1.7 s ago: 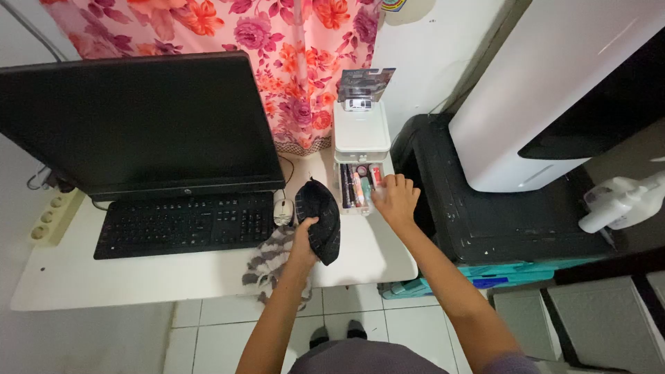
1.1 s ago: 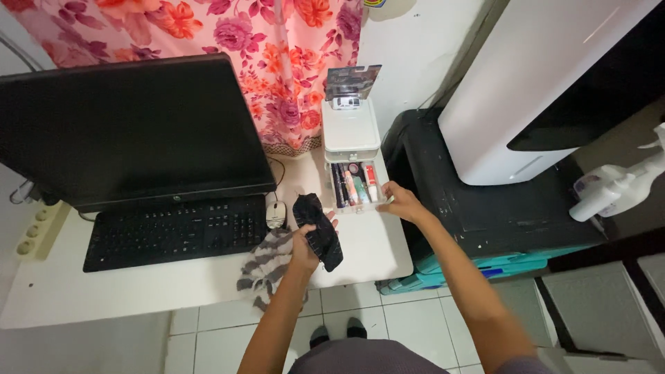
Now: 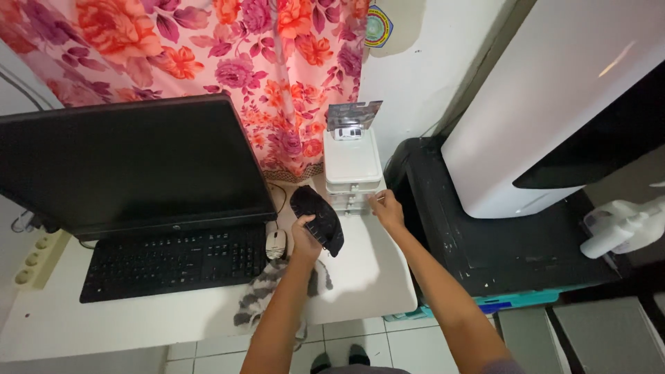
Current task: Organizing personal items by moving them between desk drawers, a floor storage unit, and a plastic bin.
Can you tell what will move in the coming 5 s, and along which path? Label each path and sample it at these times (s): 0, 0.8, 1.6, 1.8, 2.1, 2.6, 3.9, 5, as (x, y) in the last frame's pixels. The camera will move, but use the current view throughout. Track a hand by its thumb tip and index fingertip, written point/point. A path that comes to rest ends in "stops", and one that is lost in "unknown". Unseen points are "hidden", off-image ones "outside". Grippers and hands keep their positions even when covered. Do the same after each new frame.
black grid-pattern pouch: (318, 218) (338, 200) (357, 227) (360, 235) (373, 235) (448, 249) (491, 244) (491, 246)
gray pen: (611, 263) (611, 263) (611, 263) (611, 263) (611, 263) (611, 263) (611, 263) outside
left hand: (315, 217)/(320, 210) (338, 224)/(343, 217) (372, 273)/(365, 256) (376, 277)/(365, 258) (391, 276)/(379, 256) (462, 282)/(450, 263) (466, 258)/(449, 240) (615, 295)/(620, 271)
right hand: (369, 197)/(376, 198) (349, 209)/(351, 209) (381, 265)/(381, 260) (384, 266)/(382, 267) (402, 268)/(399, 270) (489, 280)/(489, 279) (566, 269)/(567, 266) outside

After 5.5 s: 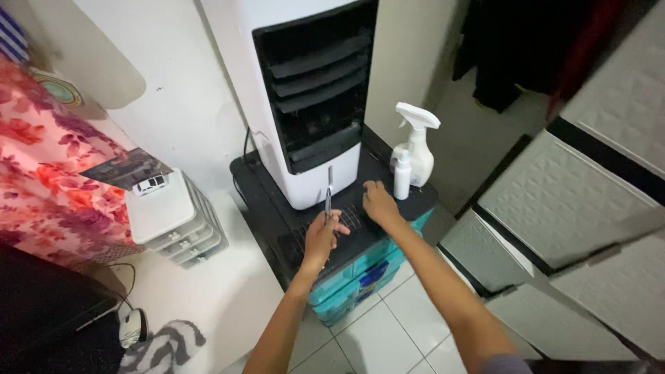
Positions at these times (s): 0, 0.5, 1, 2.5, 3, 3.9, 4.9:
small clear drawer of cosmetics: (184, 243) (184, 243) (184, 243) (184, 243) (184, 243) (183, 257) (187, 262)
gray pen: (328, 204) (310, 202) (299, 209) (229, 219) (211, 209) (213, 240) (158, 272)
left hand: (333, 216)/(339, 214) (314, 211)/(322, 210) (303, 216)/(311, 214) (157, 265)/(142, 261) (165, 265)/(147, 252) (158, 281)/(155, 282) (167, 295)/(168, 290)
right hand: (366, 194)/(366, 187) (369, 164)/(371, 152) (369, 160)/(371, 156) (214, 231)/(218, 234) (205, 218)/(207, 226) (204, 247)/(214, 257) (140, 286)/(166, 277)

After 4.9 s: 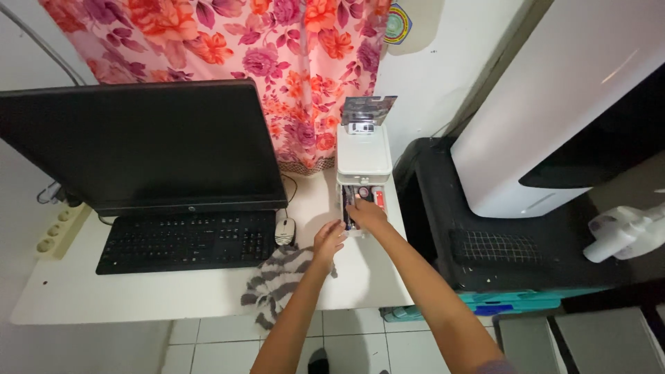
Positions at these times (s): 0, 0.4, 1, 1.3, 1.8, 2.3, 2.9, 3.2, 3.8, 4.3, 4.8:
small clear drawer of cosmetics: (363, 206) (361, 208) (363, 205) (360, 196) (364, 190) stops
black fabric bag: hidden hidden hidden hidden hidden hidden (199, 287) (199, 287) (199, 287) (199, 287) (191, 272)
left hand: (345, 224)/(339, 219) (345, 227)/(338, 218) (350, 223)/(339, 212) (340, 205)/(331, 204) (340, 197)/(334, 190) (290, 242)/(285, 234) outside outside outside (121, 369)/(127, 366) (137, 360)/(143, 358)
right hand: (344, 207)/(353, 210) (344, 202)/(351, 203) (388, 235)/(401, 232) (381, 211)/(390, 218) (376, 202)/(375, 193) (347, 230)/(346, 230) (273, 350)/(270, 344) outside (159, 364)/(162, 354) (178, 327)/(184, 314) (179, 296)/(182, 281)

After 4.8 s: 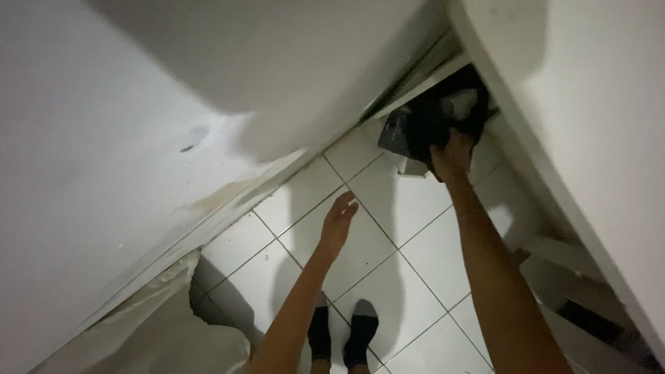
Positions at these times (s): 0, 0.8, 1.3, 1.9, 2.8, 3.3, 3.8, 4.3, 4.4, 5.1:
black fabric bag: (449, 116) (458, 130) (389, 195) (368, 197) (381, 241) outside hidden outside outside outside
white plastic plug adapter: (459, 103) (462, 104) (383, 170) (371, 177) (411, 224) outside hidden hidden hidden outside
left hand: (357, 201)/(351, 193) (364, 207)/(359, 202) (381, 196)/(347, 207) (342, 231)/(331, 207) (349, 311)/(329, 255) outside unknown
right hand: (432, 146)/(450, 128) (462, 156)/(467, 143) (395, 254)/(400, 254) (371, 263)/(379, 258) (403, 330)/(398, 334) outside unknown

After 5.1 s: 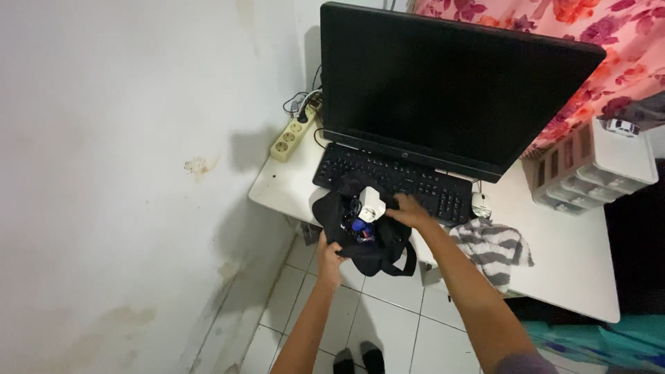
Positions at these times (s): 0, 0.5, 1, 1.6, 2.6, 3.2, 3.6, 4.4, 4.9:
black fabric bag: (362, 225) (394, 217) (549, 254) (565, 244) (562, 249) stops
white plastic plug adapter: (371, 205) (401, 198) (562, 231) (578, 232) (580, 233) (580, 233) (580, 233) (580, 233) hidden
left hand: (342, 246)/(334, 225) (364, 234)/(361, 214) (512, 251)/(512, 232) (540, 241)/(535, 223) outside (658, 354)/(629, 313) (635, 344)/(629, 320) (631, 342)/(615, 316) (568, 315)/(571, 314)
right hand: (385, 212)/(393, 197) (432, 207)/(436, 199) (620, 255)/(618, 249) (649, 254)/(651, 251) outside outside outside outside (626, 365)/(606, 358)

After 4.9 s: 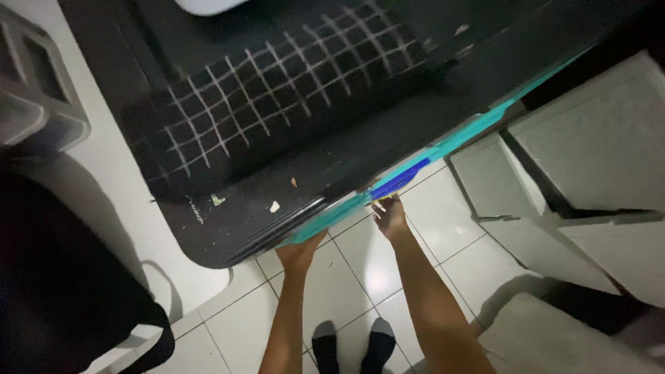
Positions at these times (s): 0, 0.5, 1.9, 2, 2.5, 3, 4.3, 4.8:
teal-fronted black drawer: hidden (393, 205) (405, 232) (411, 240) (413, 247) (410, 241) (421, 256) (421, 256)
left hand: (282, 230)/(295, 214) (286, 223)/(295, 213) (314, 225)/(304, 217) (318, 225)/(306, 216) (330, 232)/(310, 220) (337, 229)/(304, 219) outside outside
right hand: (396, 192)/(384, 196) (409, 204)/(392, 206) (417, 264)/(428, 267) (428, 280)/(437, 281) (438, 298)/(451, 299) (440, 283)/(451, 286) (232, 323)/(247, 298) outside

